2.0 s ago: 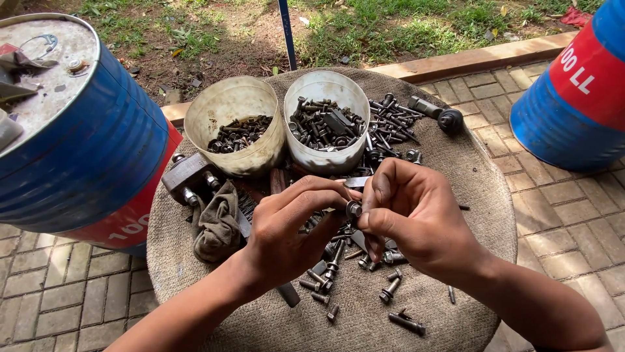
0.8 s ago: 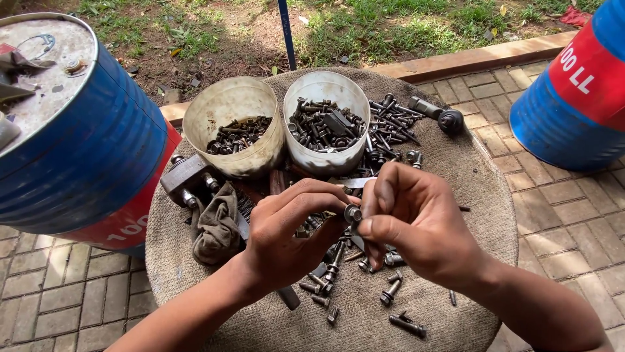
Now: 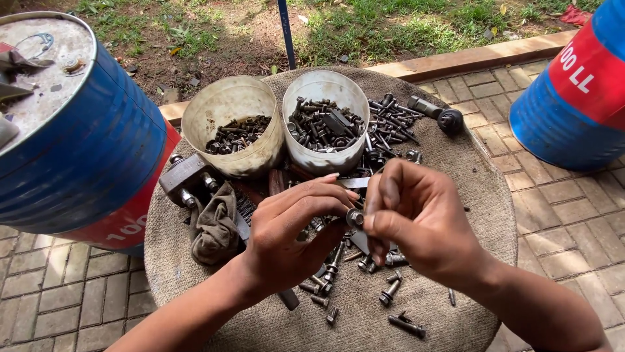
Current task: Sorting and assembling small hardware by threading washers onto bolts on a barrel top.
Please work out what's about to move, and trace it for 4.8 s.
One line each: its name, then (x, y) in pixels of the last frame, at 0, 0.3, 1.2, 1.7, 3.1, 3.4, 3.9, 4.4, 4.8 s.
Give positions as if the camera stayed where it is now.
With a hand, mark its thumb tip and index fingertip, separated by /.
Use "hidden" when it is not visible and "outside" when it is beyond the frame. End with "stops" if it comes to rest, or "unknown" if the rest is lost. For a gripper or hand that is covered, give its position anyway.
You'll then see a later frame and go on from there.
flanged steel bolt: (355, 217) (357, 217) (356, 218) (340, 206) (359, 219) (361, 224) (359, 219) (358, 223) (358, 216)
small worn sandpaper scrap: hidden hidden (368, 198) (353, 215) hidden hidden hidden hidden hidden
left hand: (351, 222)/(346, 215) (353, 222)/(348, 214) (349, 224)/(350, 213) (340, 214)/(336, 205) (352, 224)/(355, 213) (349, 227)/(357, 218) (350, 226)/(354, 215) (348, 227)/(349, 217) (352, 221)/(353, 211)
right hand: (360, 220)/(393, 210) (363, 214)/(395, 204) (370, 199)/(389, 195) (367, 228)/(362, 224) (363, 222)/(382, 205) (361, 235)/(381, 213) (367, 222)/(385, 202) (363, 229)/(388, 207) (364, 224)/(388, 209)

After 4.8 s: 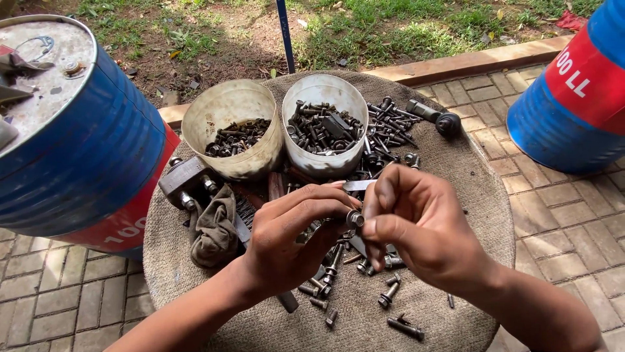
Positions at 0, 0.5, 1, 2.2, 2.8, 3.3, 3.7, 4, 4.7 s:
flanged steel bolt: (355, 219) (356, 217) (356, 225) (350, 233) (322, 168) (332, 193) (332, 206) (308, 190) (329, 202)
small worn sandpaper scrap: hidden hidden hidden (360, 242) (349, 236) (341, 230) (335, 226) (339, 245) (350, 287)
left hand: (350, 224)/(350, 213) (345, 218)/(348, 210) (343, 226)/(348, 220) (336, 226)/(344, 238) (317, 174)/(316, 165) (326, 201)/(326, 194) (333, 211)/(336, 190) (310, 188)/(310, 183) (334, 205)/(331, 193)
right hand: (362, 227)/(386, 211) (365, 218)/(394, 204) (363, 229)/(395, 218) (366, 236)/(408, 226) (342, 197)/(342, 193) (334, 221)/(338, 220) (340, 227)/(338, 225) (335, 235)/(333, 231) (341, 226)/(330, 218)

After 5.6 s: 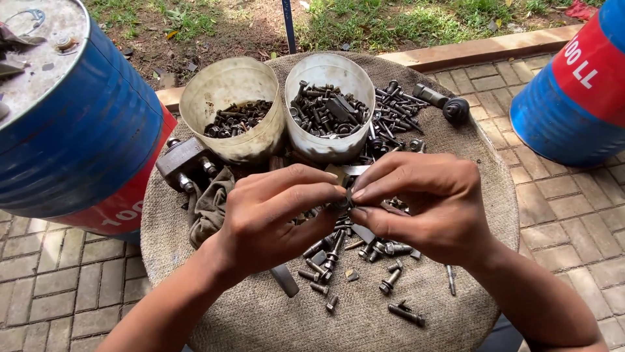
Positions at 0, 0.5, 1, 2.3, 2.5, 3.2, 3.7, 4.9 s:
flanged steel bolt: (344, 198) (349, 210) hidden hidden hidden hidden hidden (354, 206)
small dark sandpaper piece: (351, 197) (359, 211) (366, 208) (369, 203) (370, 202) (372, 205) hidden (364, 208)
left hand: (345, 205)/(342, 192) (348, 211)/(352, 201) (349, 212)/(357, 204) (350, 218)/(360, 210) (351, 214)/(362, 207) (355, 212)/(363, 204) (356, 213)/(364, 205) (338, 199)/(356, 197)
right hand: (350, 216)/(355, 201) (362, 217)/(360, 208) (361, 218)/(381, 205) (368, 217)/(371, 211) (363, 214)/(374, 201) (362, 216)/(383, 212) (369, 211)/(398, 205) (368, 213)/(364, 203)

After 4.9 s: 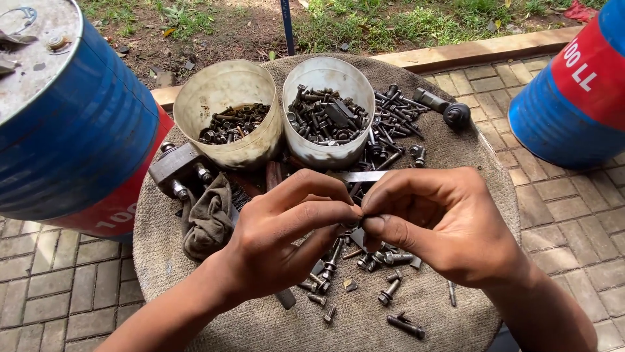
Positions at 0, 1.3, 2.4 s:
right hand: (367, 227)/(362, 216) (360, 229)/(388, 223) (366, 210)/(397, 208)

